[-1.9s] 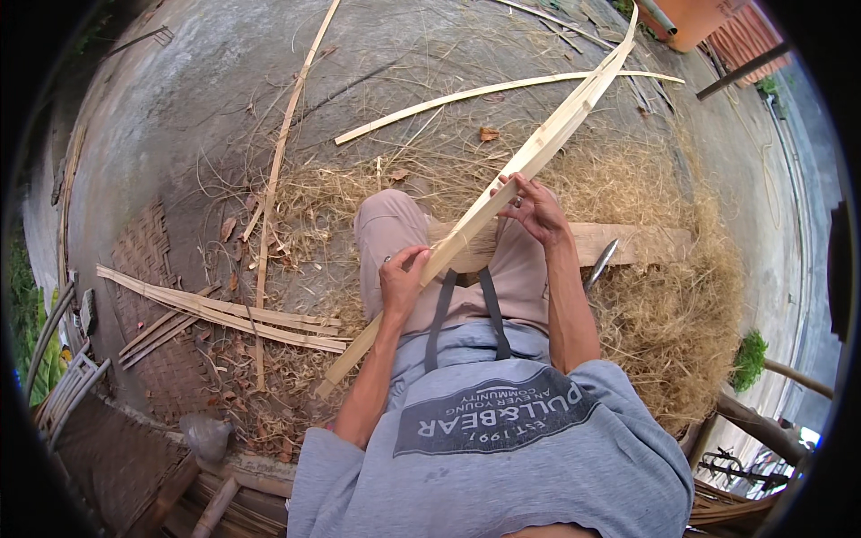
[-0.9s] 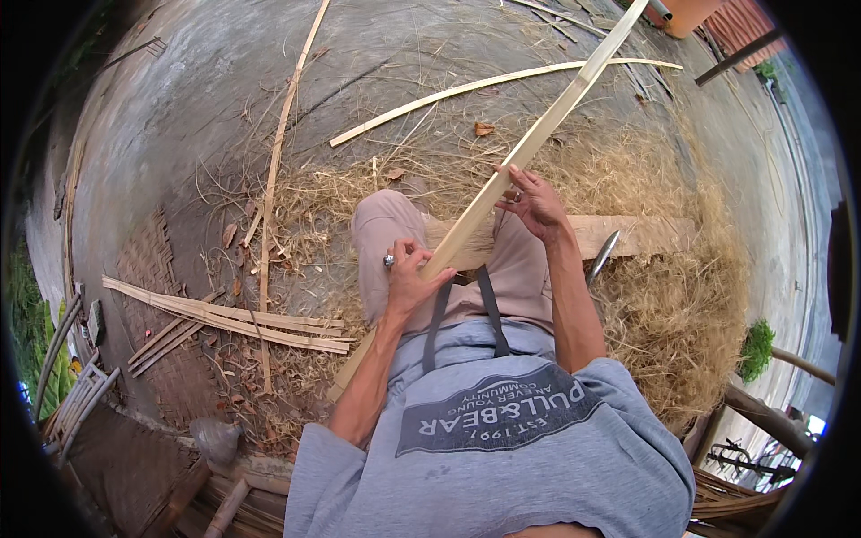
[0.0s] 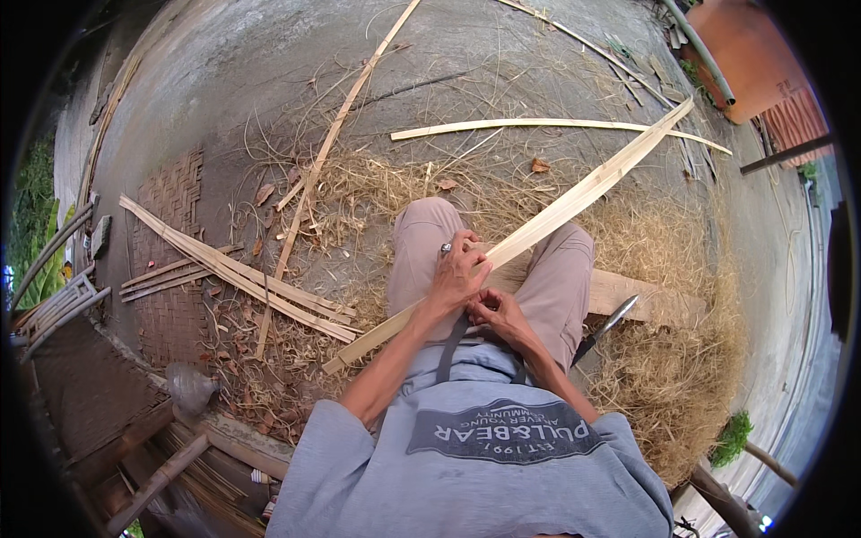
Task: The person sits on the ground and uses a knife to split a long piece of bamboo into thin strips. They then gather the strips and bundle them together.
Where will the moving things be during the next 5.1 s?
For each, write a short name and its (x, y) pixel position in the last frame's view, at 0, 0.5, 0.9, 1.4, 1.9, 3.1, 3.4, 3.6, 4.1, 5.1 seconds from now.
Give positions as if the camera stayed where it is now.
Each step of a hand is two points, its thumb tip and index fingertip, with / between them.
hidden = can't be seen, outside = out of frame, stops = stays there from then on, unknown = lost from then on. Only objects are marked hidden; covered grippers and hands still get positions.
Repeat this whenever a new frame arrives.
thick bunch of loose bamboo strips: (229, 270) (229, 270) (229, 270) (231, 274) (229, 275) (169, 347) (165, 285) (191, 247) (384, 210) (525, 275)
left hand: (490, 267)/(483, 262) (427, 242)/(422, 223) (300, 306)/(295, 315) (319, 294)/(298, 318) (312, 307)/(298, 320) (212, 372)/(211, 379) (191, 291)/(199, 298) (226, 229)/(234, 235) (572, 184)/(591, 192) (314, 226)/(322, 226)
right hand: (472, 301)/(471, 299) (503, 258)/(496, 261) (528, 271)/(518, 280) (522, 282)/(518, 286) (516, 281)/(512, 286) (506, 277)/(502, 281) (502, 277)/(498, 278) (496, 279)/(499, 276) (500, 196)/(486, 187) (622, 282)/(603, 272)

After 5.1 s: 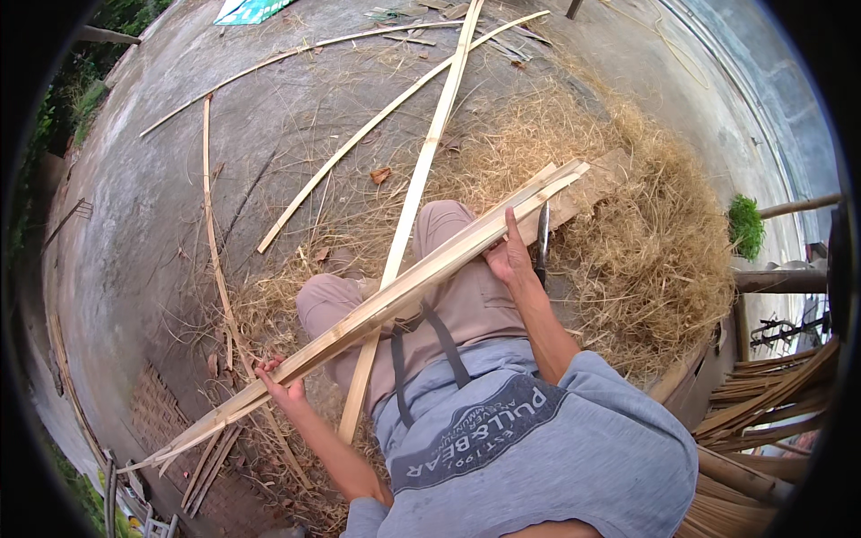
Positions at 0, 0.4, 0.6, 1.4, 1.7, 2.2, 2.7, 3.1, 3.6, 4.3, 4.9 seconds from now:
thick bunch of loose bamboo strips: (397, 293) (412, 289) (413, 288) (395, 310) (387, 315) (385, 318) (371, 298) (350, 294) (418, 274) (423, 276) (434, 267)
black-handled knife: (543, 242) (543, 242) (543, 242) (543, 242) (543, 242) (543, 242) (543, 242) (543, 242) (543, 242) (539, 247) (502, 230)
left hand: (253, 368)/(259, 362) (272, 372)/(279, 366) (274, 372)/(280, 366) (278, 373)/(281, 366) (277, 375)/(284, 368) (276, 371)/(284, 366) (265, 364)/(269, 352) (282, 337)/(286, 323) (372, 289)/(373, 282) (397, 275)/(392, 280) (406, 249)/(402, 263)
right hand: (512, 208)/(492, 212) (582, 186)/(562, 180) (574, 178)/(565, 177) (442, 292)/(434, 250) (436, 317)/(418, 279) (427, 308)/(416, 275) (439, 282)/(440, 263) (394, 263)/(391, 262) (486, 207)/(478, 211) (526, 275)/(540, 271) (512, 271)/(520, 258)

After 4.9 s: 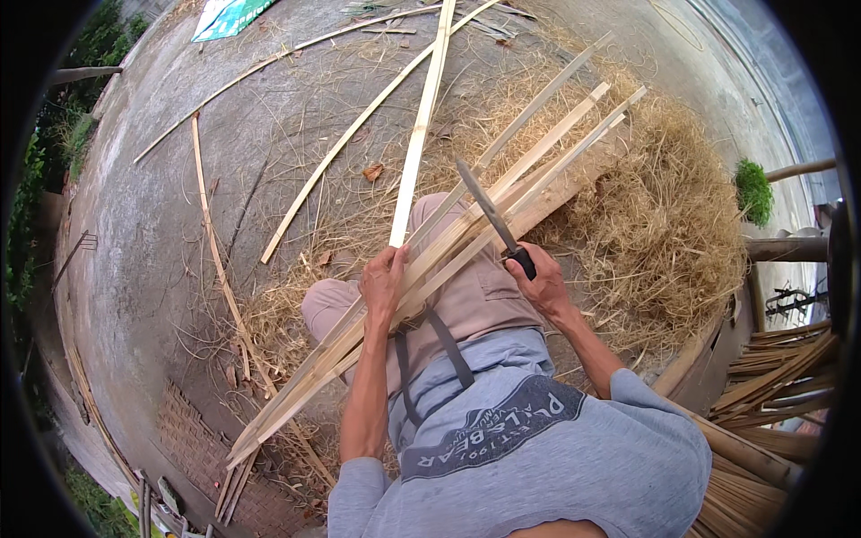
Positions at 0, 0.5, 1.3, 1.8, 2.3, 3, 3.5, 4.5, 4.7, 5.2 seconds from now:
thick bunch of loose bamboo strips: (433, 264) (427, 264) (424, 271) (412, 281) (405, 290) (412, 277) (404, 278) (410, 255) (403, 225) (448, 202)
black-handled knife: (496, 222) (470, 232) (463, 252) (549, 279) (550, 196) (397, 236) (524, 100) (551, 267) stops
left hand: (402, 250)/(400, 262) (409, 248)/(405, 260) (403, 255)/(401, 266) (376, 259)/(381, 254) (361, 299)/(358, 300) (387, 265)/(386, 281) (363, 310)/(366, 317) (400, 292)/(384, 276) (423, 232)/(400, 218) (367, 384)/(299, 322)
right hand: (511, 263)/(519, 248) (490, 275)/(501, 257) (504, 260)/(512, 242) (558, 252)/(551, 265) (532, 229)/(542, 225) (439, 238)/(456, 229) (527, 137)/(542, 156) (491, 250)/(491, 248) (376, 332)/(368, 305) (461, 163)/(441, 179)

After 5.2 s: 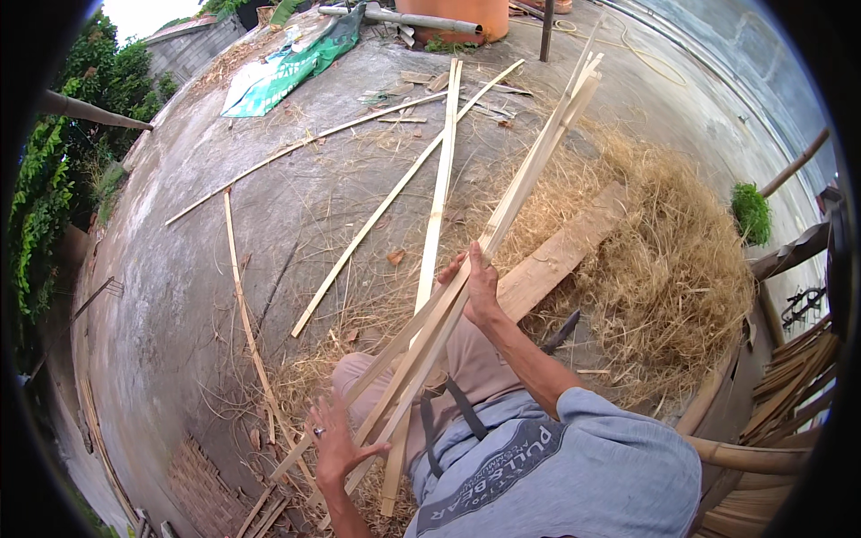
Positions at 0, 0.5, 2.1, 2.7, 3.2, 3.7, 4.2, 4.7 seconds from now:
thick bunch of loose bamboo strips: (464, 280) (459, 255) (414, 342) (418, 344) (412, 344) (408, 348) (411, 342) (413, 328)
left hand: (394, 442)/(332, 385) (367, 423)/(320, 379) (296, 491)/(314, 468) (310, 463)/(325, 450) (306, 468)/(326, 446) (306, 468)/(325, 441) (311, 460)/(328, 442) (309, 461)/(326, 445)
right hand: (474, 245)/(458, 260) (473, 213)/(462, 231) (443, 272)/(438, 275) (445, 299)/(459, 309) (389, 411)/(381, 403) (362, 440)/(359, 434) (364, 434)/(372, 429) (377, 458)/(374, 454)

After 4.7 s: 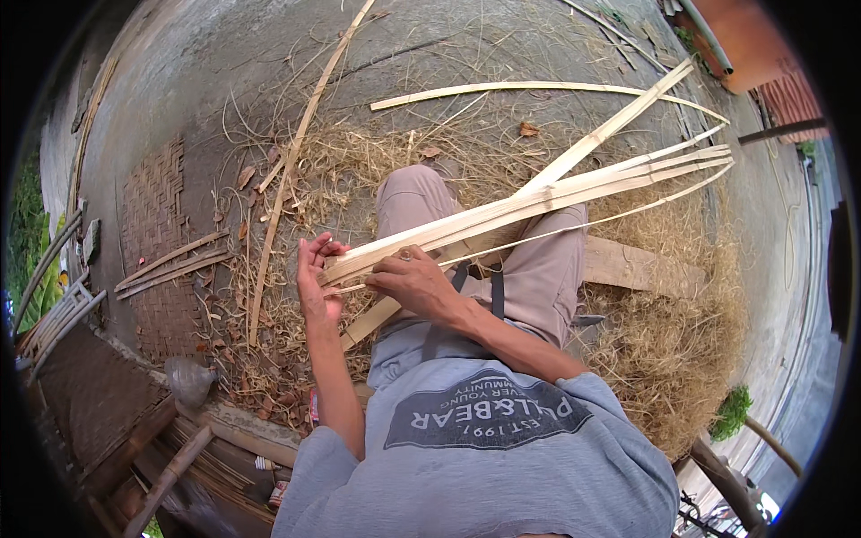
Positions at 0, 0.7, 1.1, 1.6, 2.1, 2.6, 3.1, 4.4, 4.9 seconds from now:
thick bunch of loose bamboo strips: (525, 206) (550, 201) (550, 203) (555, 205) (579, 212) (590, 218) (594, 220) (555, 239) (536, 255)
left hand: (299, 241)/(329, 236) (289, 250)/(309, 241) (300, 253)/(308, 244) (313, 269)/(321, 264) (485, 277)/(468, 253) (484, 288)/(466, 261) (487, 304)/(473, 272) (479, 313)/(459, 311) (388, 297)/(380, 269)
right hand: (377, 291)/(377, 285) (378, 252)/(382, 243) (538, 206)/(517, 207) (521, 206)/(506, 199) (517, 239)/(499, 239) (560, 219)/(566, 222) (618, 205)/(608, 206) (603, 199)/(594, 195) (577, 196)/(565, 198)

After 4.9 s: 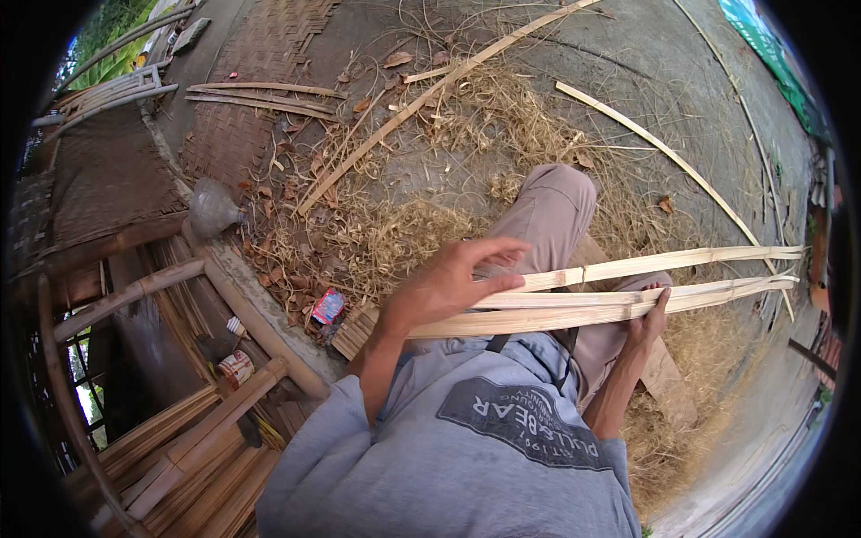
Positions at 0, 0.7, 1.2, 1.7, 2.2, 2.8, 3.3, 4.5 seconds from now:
thick bunch of loose bamboo strips: (605, 308) (604, 316) (607, 309) (602, 306) (606, 298) (616, 303) (627, 302) (635, 304)
thin bamboo tying strand: hidden hidden hidden hidden hidden hidden (567, 150) (718, 279)
left hand: (511, 275)/(513, 241) (376, 239)/(378, 240) (398, 206)/(395, 203) (299, 131)/(294, 129) (318, 167)/(317, 163) (445, 162)/(441, 161) (540, 171)/(534, 173) (578, 294)/(576, 274)
right hand: (669, 288)/(658, 281) (671, 295)/(659, 289) (666, 328)/(659, 322) (673, 291)/(673, 283) (623, 274)/(621, 269) (565, 279)/(571, 272) (585, 272)/(592, 263) (761, 320)/(764, 307)

